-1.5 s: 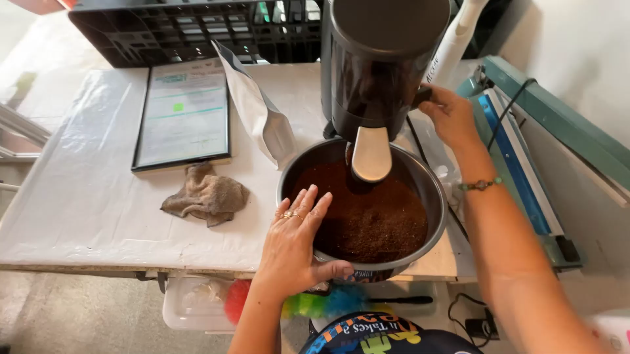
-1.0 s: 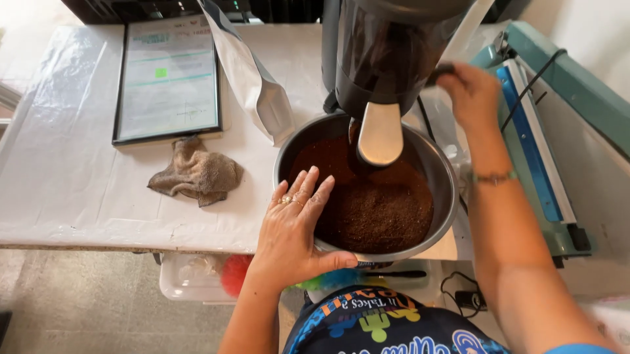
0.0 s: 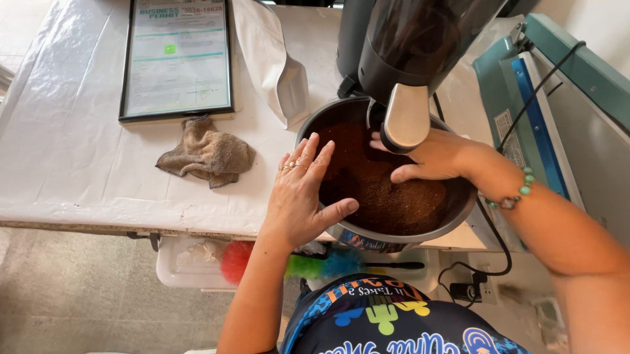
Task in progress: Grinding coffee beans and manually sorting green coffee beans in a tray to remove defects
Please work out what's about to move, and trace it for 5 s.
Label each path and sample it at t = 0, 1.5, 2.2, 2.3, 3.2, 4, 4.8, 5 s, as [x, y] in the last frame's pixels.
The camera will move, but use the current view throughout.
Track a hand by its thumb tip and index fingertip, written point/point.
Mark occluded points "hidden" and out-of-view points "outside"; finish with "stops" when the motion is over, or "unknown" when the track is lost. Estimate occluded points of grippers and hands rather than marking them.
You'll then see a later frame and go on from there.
left hand: [358, 209]/[332, 144] [311, 142]/[304, 117] [318, 170]/[319, 141] [317, 170]/[318, 142] [314, 174]/[316, 139] [314, 176]/[312, 131] [295, 172]/[274, 140] [304, 165]/[288, 131]
right hand: [383, 180]/[375, 141] [410, 179]/[401, 176] [413, 179]/[406, 161] [418, 162]/[410, 154] [418, 158]/[417, 155] [466, 165]/[468, 133] [469, 157]/[468, 130] [452, 170]/[459, 135]

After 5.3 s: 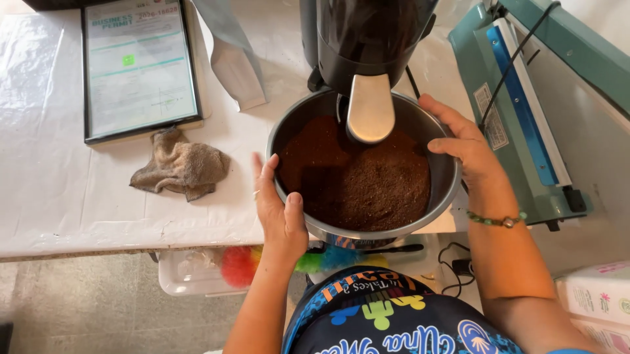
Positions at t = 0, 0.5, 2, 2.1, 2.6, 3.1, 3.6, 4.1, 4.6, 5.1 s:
black coffee grinder dosing lever: [428, 27] [425, 24] [442, 27] [434, 35] [437, 45] [426, 88] [433, 39] [449, 27] [441, 77] [435, 78]
left hand: [296, 194]/[274, 155] [341, 236]/[312, 163] [352, 246]/[323, 167] [351, 246]/[320, 167] [354, 243]/[323, 167] [353, 245]/[324, 166] [352, 243]/[322, 166] [357, 245]/[325, 165] stops
right hand: [427, 150]/[422, 100] [415, 52]/outside [430, 25]/[430, 15] [435, 37]/[432, 21] [443, 43]/[442, 26] [426, 99]/[438, 82] [434, 43]/[436, 25] [445, 39]/[448, 19] [444, 81]/[453, 64] [446, 30]/[442, 27]

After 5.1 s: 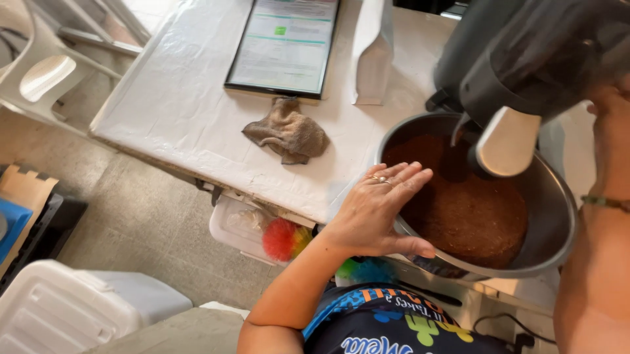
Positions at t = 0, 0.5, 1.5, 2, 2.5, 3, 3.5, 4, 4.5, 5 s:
black coffee grinder dosing lever: [565, 136] [561, 135] [579, 116] [577, 109] [600, 85] [568, 133] [596, 84] stops
left hand: [429, 255]/[428, 172] [430, 254]/[427, 171] [432, 257]/[429, 174] [430, 249]/[428, 169] [433, 253]/[429, 172] [433, 251]/[431, 170] [428, 245]/[430, 165] [413, 191]/[414, 141] [407, 191]/[411, 141] [386, 165]/[403, 128]
right hand: [593, 93]/[590, 89] [556, 145]/[575, 132] [582, 121]/[593, 102] [578, 113]/[579, 99] [575, 90]/[581, 75] [557, 141]/[569, 132] [574, 105]/[619, 59] [482, 178]/[494, 133] [451, 207]/[447, 163] [490, 213]/[477, 201]

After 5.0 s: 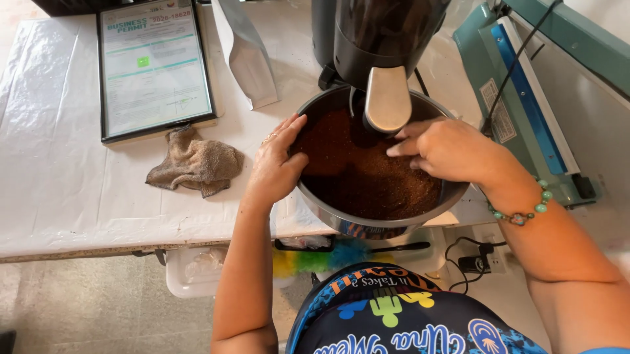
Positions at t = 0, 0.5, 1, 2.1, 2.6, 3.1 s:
black coffee grinder dosing lever: [440, 20] [440, 20] [440, 20] [440, 20] [439, 25] [440, 48]
left hand: [302, 159]/[303, 118] [293, 161]/[295, 113] [301, 172]/[293, 119] [351, 234]/[328, 200] [356, 233]/[336, 195] [358, 234]/[338, 195]
right hand: [409, 164]/[395, 158] [428, 150]/[422, 123] [456, 122]/[443, 106] [419, 140]/[415, 129] [433, 47]/[432, 19] [446, 49]/[445, 41]

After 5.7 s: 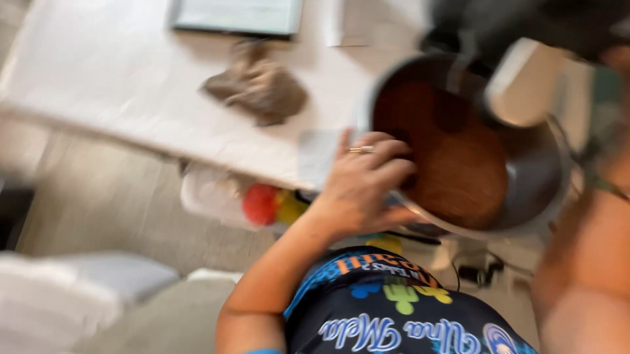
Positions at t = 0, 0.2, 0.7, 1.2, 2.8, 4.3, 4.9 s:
round metal pot of ground coffee: [467, 146] [484, 149] [481, 144] [483, 151] [483, 162] [247, 127] hidden
black coffee grinder dosing lever: hidden [583, 67] [601, 35] hidden hidden hidden hidden
left hand: [427, 219]/[411, 174] [419, 220]/[405, 172] [407, 226]/[405, 173] [393, 221]/[381, 155] [390, 225]/[361, 144] [25, 189]/outside outside

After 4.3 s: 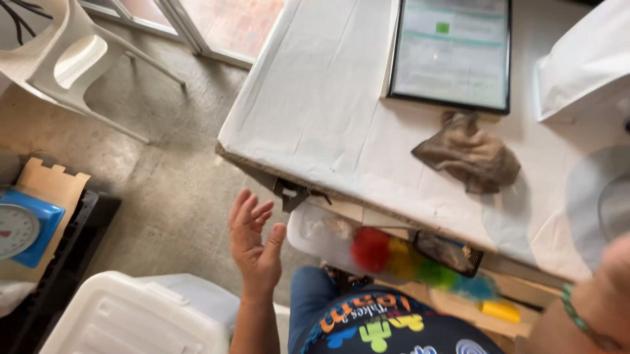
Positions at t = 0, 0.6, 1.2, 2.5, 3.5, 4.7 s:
clear plastic bag with small red items: [12, 295] [12, 295] [12, 295] [12, 295] [12, 295] outside
left hand: [277, 230]/[251, 204] [27, 259]/outside outside outside outside outside

